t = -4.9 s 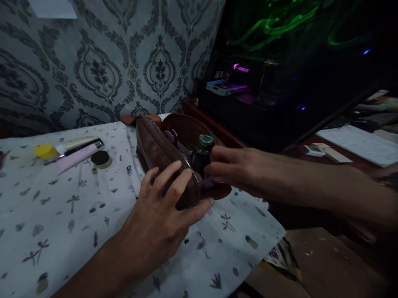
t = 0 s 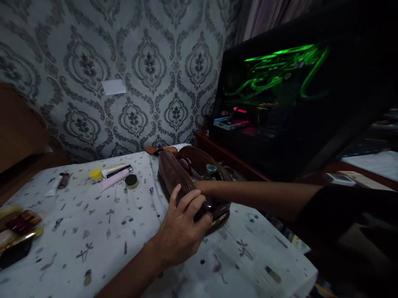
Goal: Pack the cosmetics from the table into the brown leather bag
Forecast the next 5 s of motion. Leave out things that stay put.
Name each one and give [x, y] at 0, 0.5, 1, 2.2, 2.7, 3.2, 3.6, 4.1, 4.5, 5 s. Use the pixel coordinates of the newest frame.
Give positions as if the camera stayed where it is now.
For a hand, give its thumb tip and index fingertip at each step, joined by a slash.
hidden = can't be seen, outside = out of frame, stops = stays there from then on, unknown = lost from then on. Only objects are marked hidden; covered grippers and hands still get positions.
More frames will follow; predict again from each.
left hand: [201, 219]/[208, 216] [201, 219]/[208, 215] [200, 219]/[208, 215] [201, 218]/[208, 215] [199, 217]/[209, 215] [198, 217]/[210, 215] [200, 218]/[209, 215] [193, 217]/[206, 212] [165, 214]/[177, 206] [125, 209]/[128, 197]

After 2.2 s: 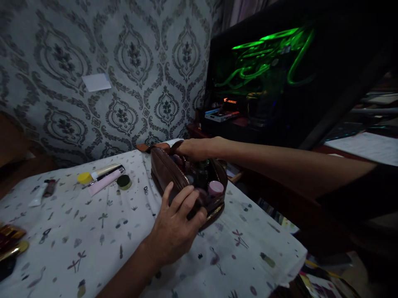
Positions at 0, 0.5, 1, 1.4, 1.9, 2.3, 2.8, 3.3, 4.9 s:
small jar with yellow lid: [85, 179] [85, 179] [85, 179] [85, 179] [85, 179] [85, 179] [85, 179] [85, 179] [82, 200]
small jar with dark green lid: [124, 182] [124, 182] [124, 182] [124, 182] [124, 182] [124, 182] [124, 182] [125, 181] [116, 194]
left hand: [195, 214]/[203, 210] [193, 214]/[203, 210] [193, 214]/[204, 210] [194, 214]/[203, 210] [188, 214]/[200, 208] [160, 213]/[170, 204] [118, 212]/[120, 199] [132, 186]/[131, 181] [86, 189]/[80, 201]
right hand: [185, 157]/[178, 157] [183, 154]/[182, 156] [184, 143]/[178, 144] [194, 144]/[187, 146] outside/[159, 292] [157, 277]/[158, 273] [142, 238]/[135, 230] [137, 214]/[133, 206] [133, 217]/[131, 214]

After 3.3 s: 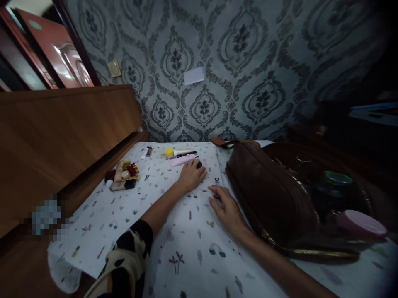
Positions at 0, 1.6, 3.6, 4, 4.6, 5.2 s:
red jar with gold lid: [132, 170] [132, 170] [143, 166] [145, 166] [145, 166] [149, 168]
small jar with yellow lid: [170, 153] [167, 167] [171, 170] stops
small jar with dark green lid: [200, 166] [191, 172] stops
left hand: [206, 172]/[205, 168] [172, 160]/[165, 167] [156, 168]/[159, 163] [127, 161]/[132, 157] [150, 167]/[146, 162] [154, 167]/[149, 163]
right hand: [210, 197]/[206, 188] [207, 197]/[203, 194] [208, 201]/[205, 198] [206, 200]/[204, 198] stops

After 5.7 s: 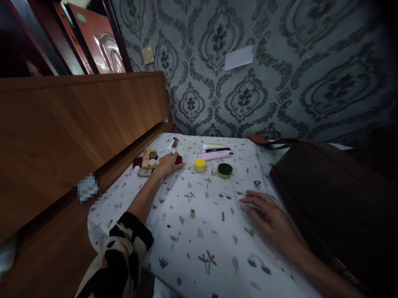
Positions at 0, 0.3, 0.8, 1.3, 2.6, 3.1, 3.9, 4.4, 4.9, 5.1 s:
red jar with gold lid: [178, 161] [180, 163] [179, 168] [220, 192] [237, 213] [241, 214] [254, 198] [271, 199] [353, 209] outside
left hand: [183, 165]/[180, 159] [182, 168]/[184, 161] [182, 173]/[183, 165] [227, 203]/[227, 181] [267, 195]/[253, 191] [264, 187]/[261, 194] [242, 178]/[251, 188] [277, 184]/[263, 186] [362, 178]/[339, 183] outside
right hand: [246, 205]/[239, 203] [246, 206]/[238, 203] [246, 206]/[238, 203] [240, 209]/[234, 196] [224, 223]/[229, 196] [225, 220]/[231, 195] [247, 204]/[255, 189] [257, 209]/[270, 181] [329, 219]/[371, 178] [386, 221]/outside

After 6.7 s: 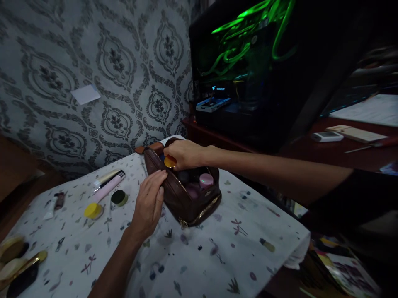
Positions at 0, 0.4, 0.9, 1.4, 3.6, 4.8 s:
right hand: [174, 166]/[170, 161] [182, 173]/[176, 166] [180, 175]/[175, 166] [178, 167]/[174, 164] [162, 155]/[164, 153] [150, 168]/[146, 169]

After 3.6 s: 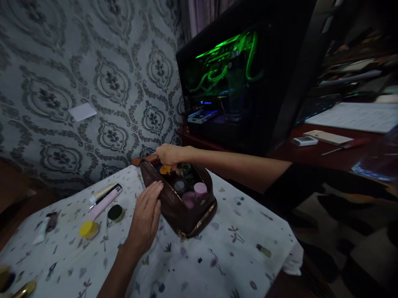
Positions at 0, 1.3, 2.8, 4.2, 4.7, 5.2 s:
small jar with yellow lid: [89, 229] [89, 229] [133, 222] [132, 229] stops
left hand: [158, 202]/[165, 186] [136, 198]/[136, 189] [137, 227]/[134, 210] [119, 208]/[132, 207] stops
right hand: [158, 167]/[159, 165] [146, 181]/[143, 182] [126, 221]/[127, 214] [125, 228]/[127, 217] [130, 242]/[125, 225] [133, 240]/[128, 227]

